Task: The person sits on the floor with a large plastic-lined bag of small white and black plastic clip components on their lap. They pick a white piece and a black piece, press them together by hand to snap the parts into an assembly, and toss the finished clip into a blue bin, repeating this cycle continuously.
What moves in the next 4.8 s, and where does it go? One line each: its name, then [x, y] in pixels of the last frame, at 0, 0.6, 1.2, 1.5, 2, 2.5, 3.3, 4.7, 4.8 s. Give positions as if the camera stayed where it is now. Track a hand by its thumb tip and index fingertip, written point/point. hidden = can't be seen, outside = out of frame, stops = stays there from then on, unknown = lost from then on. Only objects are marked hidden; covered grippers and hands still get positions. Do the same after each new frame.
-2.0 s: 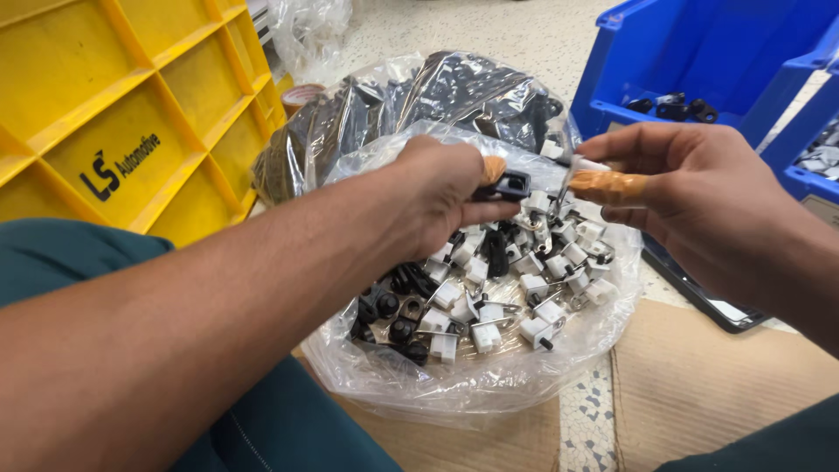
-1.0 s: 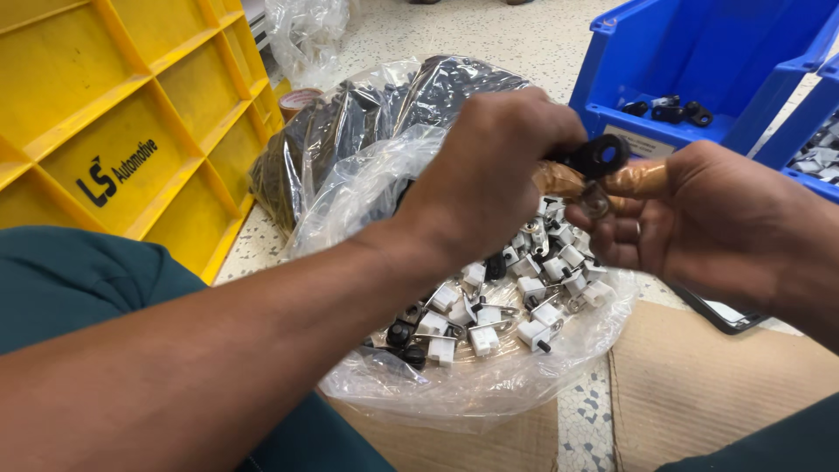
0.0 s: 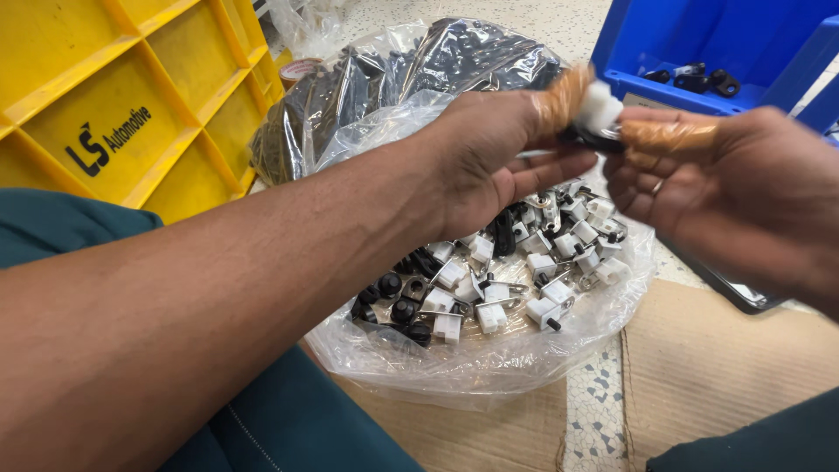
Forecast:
black rubber clip cover: [593, 139] [619, 140] [646, 150] [615, 146] [620, 145] [646, 159] [669, 195] [627, 150] [626, 162]
white clip with metal tab: [599, 109] [635, 107] [645, 119] [615, 116] [641, 115] [657, 131] [684, 160] [594, 114] [593, 118]
left hand: [584, 95]/[592, 125] [593, 105]/[618, 117] [619, 97]/[642, 121] [591, 101]/[610, 127] [615, 98]/[630, 116] [639, 115]/[640, 130] [641, 138]/[648, 169] [598, 117]/[622, 134] [606, 114]/[623, 140]
right hand: [647, 121]/[611, 112] [655, 100]/[617, 88] [668, 91]/[634, 92] [658, 82]/[611, 116] [658, 101]/[617, 107] [655, 93]/[617, 95] [645, 120]/[588, 113] [636, 107]/[620, 109] [641, 105]/[620, 115]

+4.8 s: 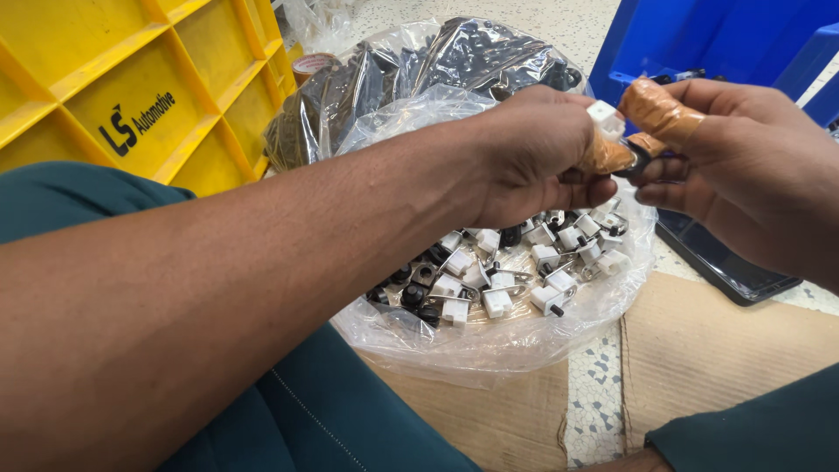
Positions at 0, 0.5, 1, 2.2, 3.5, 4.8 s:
black rubber clip cover: [634, 161] [648, 175] [668, 60] hidden hidden hidden
white clip with metal tab: [604, 119] [621, 129] [681, 16] hidden hidden hidden
black rubber clip cover: hidden hidden hidden [508, 170] [571, 150] [611, 121]
white clip with metal tab: [551, 294] [551, 294] [551, 294] [540, 280] [594, 137] [626, 110]
left hand: [618, 115]/[632, 140] [638, 149]/[659, 148] [560, 125]/[547, 122] [496, 149]/[501, 146] [564, 133]/[564, 152] [562, 120]/[577, 108]
right hand: [650, 108]/[629, 117] [629, 133]/[592, 120] [697, 31]/[656, 46] [523, 311]/[514, 279] [602, 165]/[599, 124] [644, 123]/[614, 116]

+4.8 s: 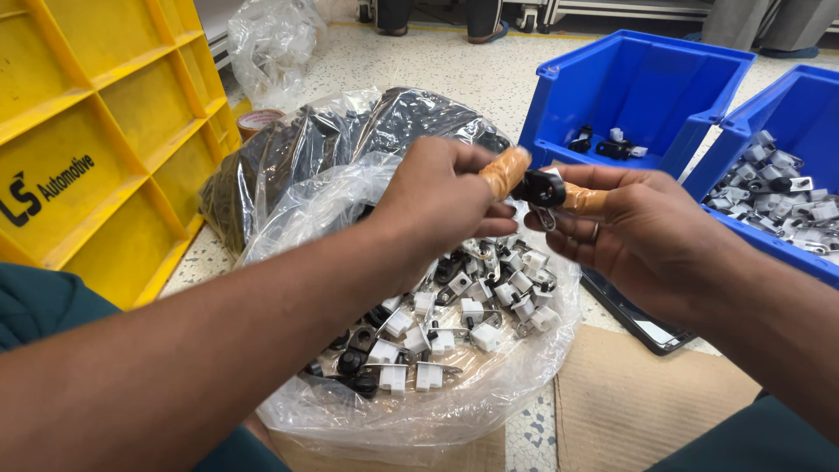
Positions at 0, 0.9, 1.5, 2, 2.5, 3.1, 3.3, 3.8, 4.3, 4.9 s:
black rubber clip cover: [539, 189] [524, 223] [531, 210] [528, 225] [546, 217] [559, 246] [559, 250] [548, 270] [531, 208] [558, 213]
white clip with metal tab: [551, 181] [535, 182] [532, 188] [526, 202] [555, 195] [567, 223] [568, 230] [559, 250] [501, 180] [525, 181]
left hand: [493, 188]/[507, 176] [500, 206]/[507, 192] [512, 175]/[525, 185] [512, 186]/[535, 201] [524, 176]/[541, 194] [550, 197]/[553, 213] [553, 203]/[559, 218] [547, 221]/[547, 241] [512, 203]/[509, 192] [539, 199]/[541, 210]
right hand: [568, 192]/[542, 183] [558, 214]/[537, 182] [558, 179]/[531, 171] [553, 185]/[526, 196] [549, 172]/[511, 162] [559, 172]/[524, 166] [564, 172]/[539, 169] [564, 207]/[531, 199] [549, 180]/[526, 196] [562, 184]/[538, 182]

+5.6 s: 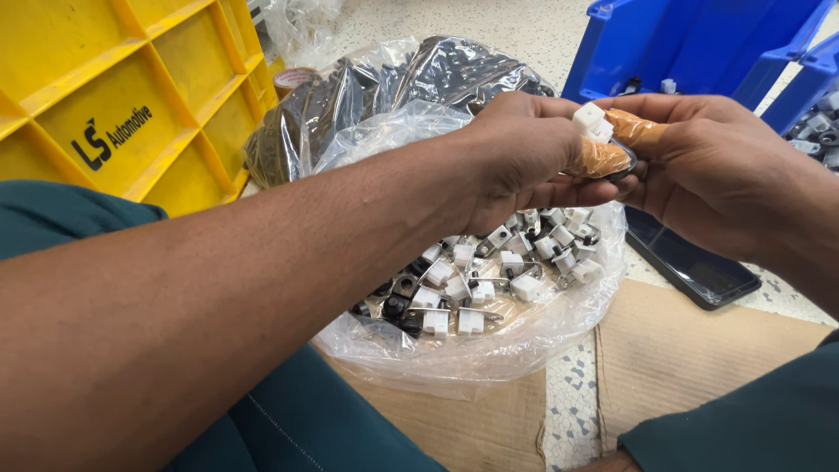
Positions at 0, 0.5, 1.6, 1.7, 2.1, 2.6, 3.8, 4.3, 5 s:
black rubber clip cover: [621, 165] [593, 172] hidden hidden hidden hidden hidden hidden hidden
white clip with metal tab: [593, 125] [571, 133] hidden hidden hidden hidden hidden hidden hidden
black rubber clip cover: hidden hidden hidden hidden hidden hidden [445, 181] [448, 181] [488, 166]
white clip with metal tab: [526, 286] [526, 286] [534, 292] [533, 291] [531, 293] [530, 290] [533, 287] [534, 286] [555, 197]
left hand: [601, 153]/[609, 141] [571, 163]/[563, 145] [350, 306]/[369, 277] [342, 320]/[371, 280] [347, 309]/[367, 289] [378, 292]/[395, 278] [442, 139]/[452, 169] [445, 141]/[447, 166] [486, 154]/[491, 163]
right hand: [615, 116]/[576, 118] [613, 141]/[582, 147] [519, 320]/[506, 280] [523, 316]/[506, 283] [524, 314]/[502, 283] [535, 310]/[504, 283] [543, 301]/[503, 281] [534, 306]/[504, 278] [568, 191]/[545, 194]

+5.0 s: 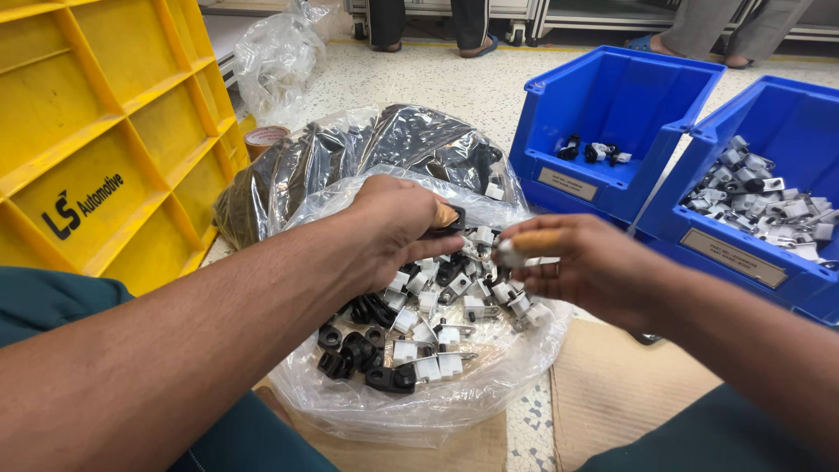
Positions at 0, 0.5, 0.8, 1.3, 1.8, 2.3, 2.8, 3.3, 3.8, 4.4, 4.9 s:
black rubber clip cover: [448, 220] [505, 257] [504, 263] [494, 259] [491, 196] [524, 191] [534, 233] [521, 259] [517, 239] [521, 277] [524, 256]
white clip with metal tab: [509, 252] [542, 237] [525, 247] [517, 247] [530, 222] [539, 210] [540, 217] [530, 218] [516, 208] [527, 254] [525, 234]
left hand: [446, 210]/[451, 217] [493, 245]/[494, 247] [490, 250]/[497, 259] [490, 236]/[488, 250] [490, 242]/[496, 222] [513, 224]/[514, 204] [500, 233]/[504, 215] [495, 247]/[505, 236] [502, 225]/[506, 210] [517, 236]/[526, 255] [508, 223]/[525, 234]
right hand: [522, 242]/[503, 244] [540, 265]/[528, 230] [520, 271]/[511, 240] [518, 273]/[502, 244] [539, 245]/[524, 224] [558, 235]/[528, 215] [554, 230]/[530, 222] [541, 240]/[526, 226] [543, 229]/[522, 230] [541, 229]/[525, 232] [541, 207]/[516, 221]

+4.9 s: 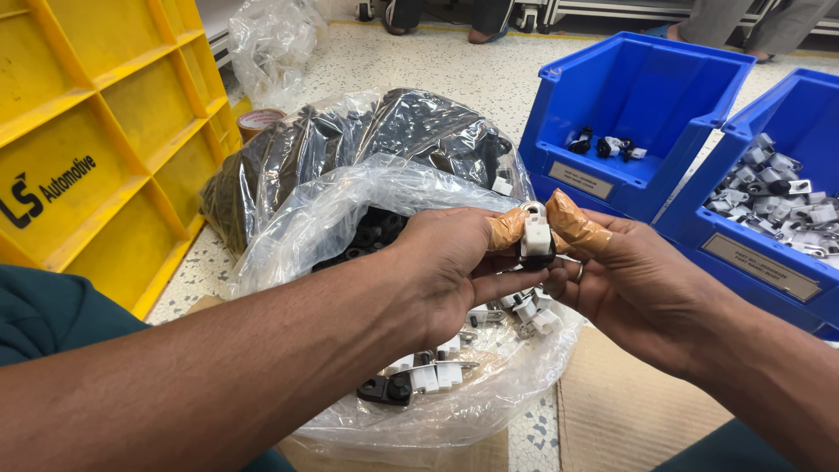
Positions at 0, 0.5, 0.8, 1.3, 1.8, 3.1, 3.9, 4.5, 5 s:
black rubber clip cover: [535, 260] [548, 260] [544, 262] [551, 263] [562, 286] [519, 286] [534, 270] [543, 287] [544, 280]
white clip with metal tab: [536, 235] [564, 239] [553, 238] [563, 242] [570, 265] [532, 264] [511, 225] [527, 241] [526, 235]
left hand: [518, 223]/[537, 235] [530, 222]/[538, 231] [532, 215]/[545, 230] [536, 221]/[541, 230] [536, 230]/[552, 245] [530, 246]/[530, 263] [517, 247]/[538, 248] [536, 266]/[550, 269] [532, 266]/[542, 263]
right hand: [556, 205]/[527, 220] [565, 232]/[540, 212] [572, 203]/[537, 216] [566, 236]/[541, 206] [566, 232]/[535, 211] [544, 232]/[518, 246] [545, 247]/[527, 243] [542, 244]/[522, 231] [544, 240]/[514, 230]

